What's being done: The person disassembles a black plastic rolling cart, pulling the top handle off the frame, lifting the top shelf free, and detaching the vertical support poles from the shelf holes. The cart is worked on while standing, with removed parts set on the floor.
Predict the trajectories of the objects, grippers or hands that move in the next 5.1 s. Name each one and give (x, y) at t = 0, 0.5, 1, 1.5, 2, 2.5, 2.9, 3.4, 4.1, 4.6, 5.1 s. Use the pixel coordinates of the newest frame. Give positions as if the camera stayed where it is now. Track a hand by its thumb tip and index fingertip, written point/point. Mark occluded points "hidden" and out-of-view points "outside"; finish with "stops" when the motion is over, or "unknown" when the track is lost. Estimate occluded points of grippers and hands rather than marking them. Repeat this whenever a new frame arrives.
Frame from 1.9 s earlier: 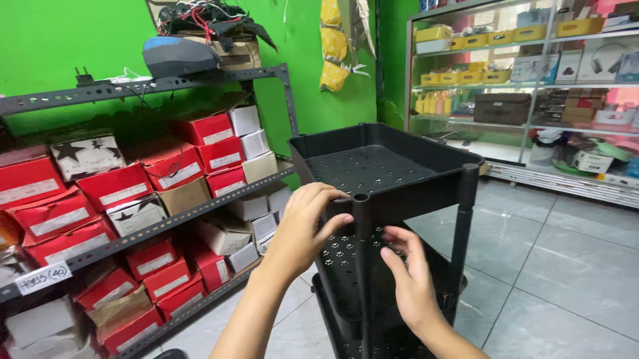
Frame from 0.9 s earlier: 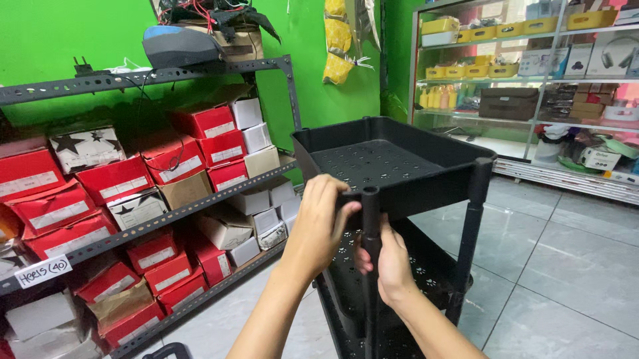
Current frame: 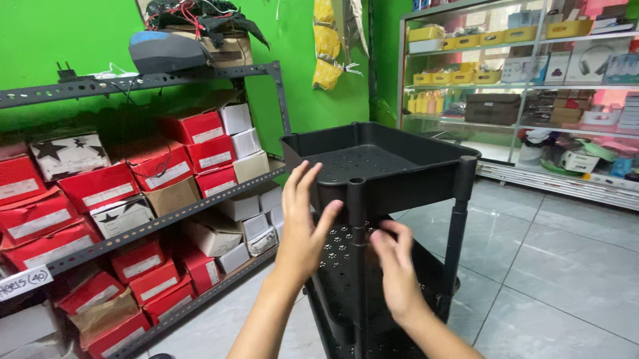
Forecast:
black plastic rolling cart: (377, 274) (377, 265) (364, 269) (351, 278) (346, 270) (356, 272) (364, 274) (354, 277) (367, 276) (375, 271) (376, 268)
black paw-print shelf tray: (373, 167) (371, 165) (366, 169) (348, 176) (350, 176) (345, 175) (353, 178) (354, 175) (372, 174) (379, 170) (376, 176)
left hand: (339, 203)/(316, 166) (340, 208)/(322, 183) (374, 215)/(351, 195) (424, 213)/(393, 197) (341, 196)/(327, 178) (373, 196)/(357, 183) (376, 202)/(388, 175) (280, 207)/(268, 191) (344, 211)/(333, 194) (364, 213)/(367, 193) (316, 220)/(313, 195)
right hand: (377, 233)/(379, 221) (352, 256)/(380, 198) (383, 260)/(405, 200) (420, 253)/(430, 200) (372, 279)/(389, 236) (392, 253)/(422, 221) (421, 239)/(457, 209) (334, 260)/(345, 208) (395, 231)/(401, 189) (406, 228)/(423, 186) (347, 268)/(378, 228)

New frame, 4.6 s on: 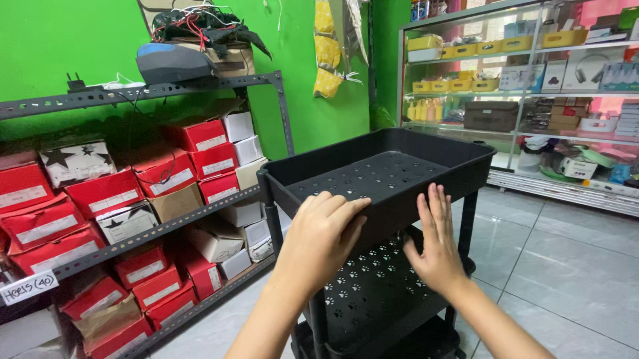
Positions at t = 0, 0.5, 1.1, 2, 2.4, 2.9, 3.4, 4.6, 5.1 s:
black plastic rolling cart: (374, 279) (382, 275) (393, 279) (381, 284) (364, 290) (364, 283) (371, 283) (387, 285) (392, 284)
black support pole: (275, 229) (275, 229) (275, 229) (275, 229) (275, 229) (275, 229) (275, 229) (332, 278) (334, 275)
black support pole: (318, 311) (318, 311) (346, 290) (381, 277) (401, 272) (437, 288) stops
left hand: (363, 221)/(366, 201) (316, 228)/(313, 203) (363, 235)/(349, 215) (401, 223)/(384, 205) (420, 217)/(395, 202) (313, 209)/(305, 184) (299, 213)/(296, 187) (342, 224)/(321, 203) (343, 206)/(321, 193)
right hand: (405, 236)/(421, 195) (347, 276)/(377, 236) (374, 254)/(348, 272) (417, 242)/(376, 277) (438, 234)/(391, 270) (404, 292)/(419, 267) (354, 269)/(390, 215) (354, 239)/(329, 240) (347, 223)/(327, 248)

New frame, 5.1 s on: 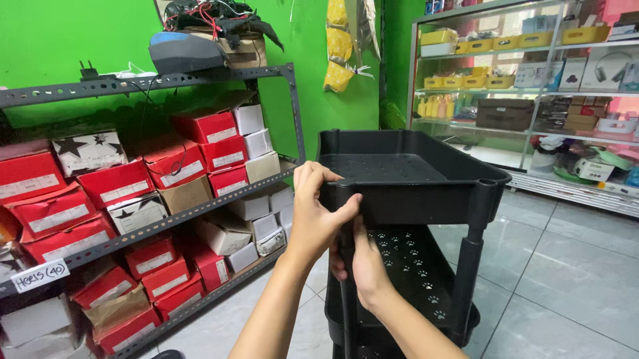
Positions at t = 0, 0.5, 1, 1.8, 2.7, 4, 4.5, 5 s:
black paw-print shelf tray: (404, 175) (400, 169) (387, 153) (265, 181) outside outside outside outside
left hand: (358, 199)/(336, 185) (351, 197)/(329, 186) (339, 198)/(316, 185) (259, 254)/(247, 233) outside outside outside outside/(288, 330)
right hand: (360, 217)/(339, 242) (378, 250)/(388, 228) (406, 221)/(422, 164) (302, 259)/(288, 215) outside outside outside (305, 347)/(310, 318)

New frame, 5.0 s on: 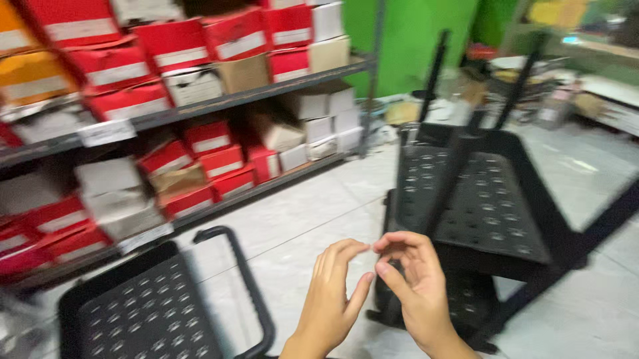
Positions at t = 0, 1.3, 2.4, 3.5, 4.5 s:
black plastic rolling cart: (469, 219) (490, 223) stops
black support pole: (451, 179) (469, 186) (472, 188) (473, 189) (463, 190)
left hand: (370, 278)/(362, 246) (447, 263)/(433, 241) (451, 260)/(448, 241) (448, 257)/(430, 247) (446, 261)/(440, 243)
right hand: (379, 268)/(388, 240) (453, 194)/(439, 213) (456, 216)/(465, 222) (468, 185)/(460, 207) (484, 167)/(457, 213)

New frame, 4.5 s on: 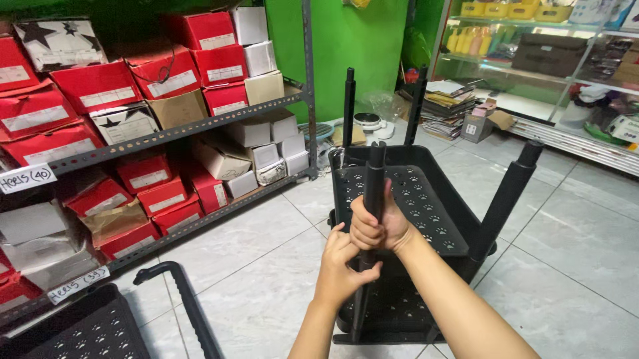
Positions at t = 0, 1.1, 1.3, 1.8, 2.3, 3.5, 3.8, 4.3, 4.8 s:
black support pole: (372, 201) (378, 200) (377, 198) (375, 196) (377, 202) (369, 187) (339, 188) (283, 226) (236, 297)
left hand: (378, 267)/(370, 251) (381, 270)/(375, 249) (382, 272)/(372, 255) (378, 269)/(359, 256) (378, 268)/(371, 251) (380, 267)/(363, 258) (382, 272)/(371, 246) (287, 277)/(277, 261) (235, 328)/(226, 306)
right hand: (392, 179)/(377, 222) (385, 209)/(376, 219) (395, 208)/(382, 222) (377, 209)/(367, 216) (368, 198)/(371, 225) (392, 174)/(373, 212) (361, 164)/(337, 203) (289, 211)/(297, 213) (238, 294)/(251, 295)

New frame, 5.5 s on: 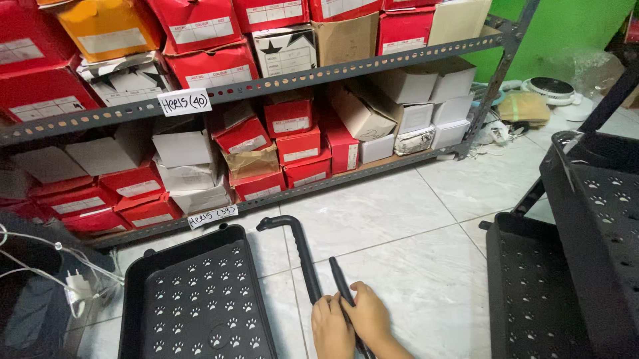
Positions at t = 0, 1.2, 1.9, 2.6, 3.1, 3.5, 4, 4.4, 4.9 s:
black plastic rolling cart: (584, 244) (584, 244) (557, 265) (540, 266) (540, 262) (534, 259) stops
black support pole: (347, 304) outside stops
left hand: (344, 311)/(336, 294) outside outside outside outside outside outside outside outside
right hand: (342, 299)/(354, 288) outside outside outside outside outside outside outside outside

